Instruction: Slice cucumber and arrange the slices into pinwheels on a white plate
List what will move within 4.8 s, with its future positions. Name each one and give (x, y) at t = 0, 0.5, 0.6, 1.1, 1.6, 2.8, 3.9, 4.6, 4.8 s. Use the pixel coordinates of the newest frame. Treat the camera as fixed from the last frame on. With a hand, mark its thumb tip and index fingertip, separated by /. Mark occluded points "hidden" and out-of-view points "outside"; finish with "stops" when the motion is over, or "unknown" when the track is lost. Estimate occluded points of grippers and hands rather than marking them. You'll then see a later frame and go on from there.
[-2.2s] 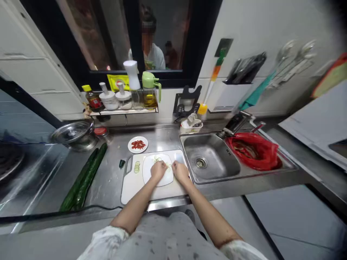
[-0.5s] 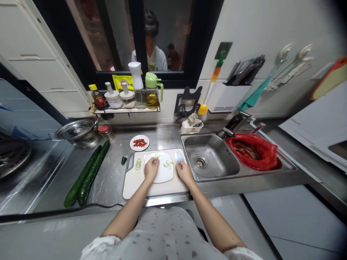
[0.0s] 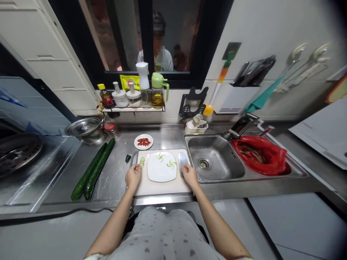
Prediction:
thin cucumber slice: (142, 165) (142, 165) (142, 165) (141, 164) hidden (158, 162) (158, 160) (159, 161) (159, 168)
right hand: (183, 166)/(181, 168) (183, 168)/(181, 170) (183, 168)/(181, 170) (183, 169)/(182, 171) (181, 167)/(179, 169) (161, 162)/(159, 161) (160, 163)/(161, 164) (161, 163)/(161, 166) (162, 169)/(161, 171)

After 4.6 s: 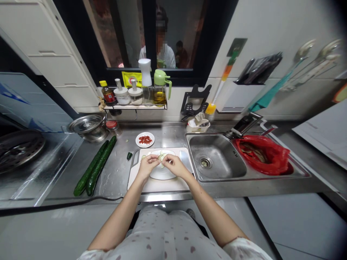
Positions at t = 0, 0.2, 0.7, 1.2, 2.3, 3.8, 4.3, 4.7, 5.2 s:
thin cucumber slice: (160, 159) (161, 166) (162, 170) (162, 173) stops
thin cucumber slice: hidden hidden (143, 162) (143, 162) (143, 162) (143, 162) (142, 161) (143, 161) (157, 160)
left hand: (162, 161)/(158, 158) (162, 165)/(159, 162) (162, 170)/(159, 167) (159, 173)/(159, 169) (159, 172)/(161, 171) (151, 166)/(152, 166) (144, 162)/(140, 160) (144, 161)/(143, 160) (158, 160)/(156, 157)
right hand: (163, 162)/(163, 164) (163, 167)/(163, 169) (166, 172)/(164, 173) (165, 173)/(165, 175) (164, 174)/(162, 174) (165, 173)/(163, 172) (165, 172)/(163, 173) (168, 173)/(165, 173) (160, 161)/(159, 160)

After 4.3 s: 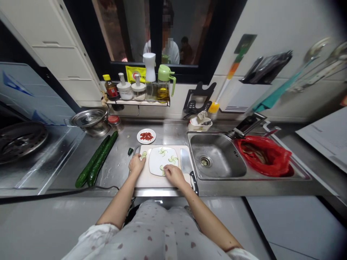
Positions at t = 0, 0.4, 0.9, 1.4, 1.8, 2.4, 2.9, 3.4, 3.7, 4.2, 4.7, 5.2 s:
thin cucumber slice: (143, 157) (144, 157) (159, 157) (161, 156) (162, 157) (162, 159) (161, 168) (161, 170) stops
left hand: (144, 158)/(141, 156) (145, 157)/(144, 156) (159, 157)/(157, 153) (160, 154)/(161, 154) (162, 157)/(160, 150) (161, 159)/(158, 156) (158, 169)/(158, 167) (158, 169)/(159, 169) (158, 170)/(159, 169) (161, 169)/(159, 170) stops
right hand: (166, 169)/(163, 169) (168, 169)/(165, 169) (161, 157)/(160, 157) (164, 156)/(163, 157) (165, 158)/(165, 160) (164, 159)/(165, 159) (165, 167)/(164, 167) (165, 168)/(164, 168) (165, 168)/(164, 168) (165, 168)/(165, 167) (166, 168)/(166, 168) (165, 170)/(166, 170)

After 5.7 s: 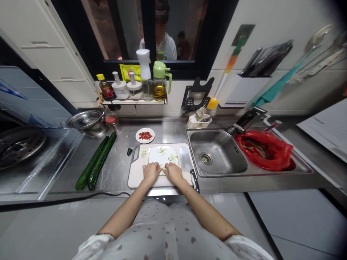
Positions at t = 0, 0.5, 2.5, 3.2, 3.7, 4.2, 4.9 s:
thin cucumber slice: (143, 155) (143, 155) (146, 154) (159, 157) (161, 155) (160, 156) (157, 158)
left hand: (160, 168)/(159, 169) (160, 168)/(159, 170) (144, 154)/(145, 153) (159, 155)/(156, 152) (161, 152)/(162, 158) (160, 157)/(159, 154) (158, 159)/(155, 154)
right hand: (165, 169)/(166, 169) (165, 169)/(166, 169) (172, 166)/(170, 169) (162, 156)/(161, 158) (163, 155)/(161, 156) (162, 156)/(161, 158) (159, 158)/(158, 160)

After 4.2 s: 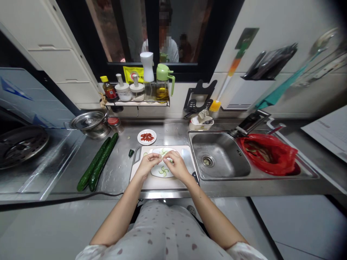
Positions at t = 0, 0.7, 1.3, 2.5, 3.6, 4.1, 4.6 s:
thin cucumber slice: (163, 158) (159, 160) (157, 159) stops
left hand: (162, 159)/(161, 157) (160, 161)/(157, 156) (157, 159)/(155, 155) (152, 160)/(154, 158) (153, 158)/(155, 156) (153, 158)/(155, 156) (145, 155)/(146, 152)
right hand: (165, 158)/(163, 160) (161, 161)/(160, 163) (159, 160)/(158, 161) (158, 162)/(156, 162) (157, 161)/(156, 160) (157, 161)/(156, 160) (161, 158)/(160, 157)

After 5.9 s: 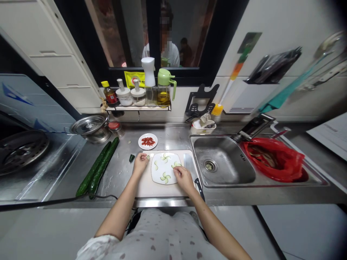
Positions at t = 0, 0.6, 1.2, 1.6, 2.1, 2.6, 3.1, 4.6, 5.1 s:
thin cucumber slice: (148, 159) (161, 164) (162, 163) (162, 161) (162, 162) (158, 160) (156, 164) stops
right hand: (175, 169)/(172, 170) (162, 164)/(162, 164) (165, 162)/(164, 163) (166, 163)/(166, 165) (164, 162)/(165, 164) (161, 158)/(163, 160) (160, 162)/(160, 164) (161, 161)/(160, 161) (160, 165)/(160, 164)

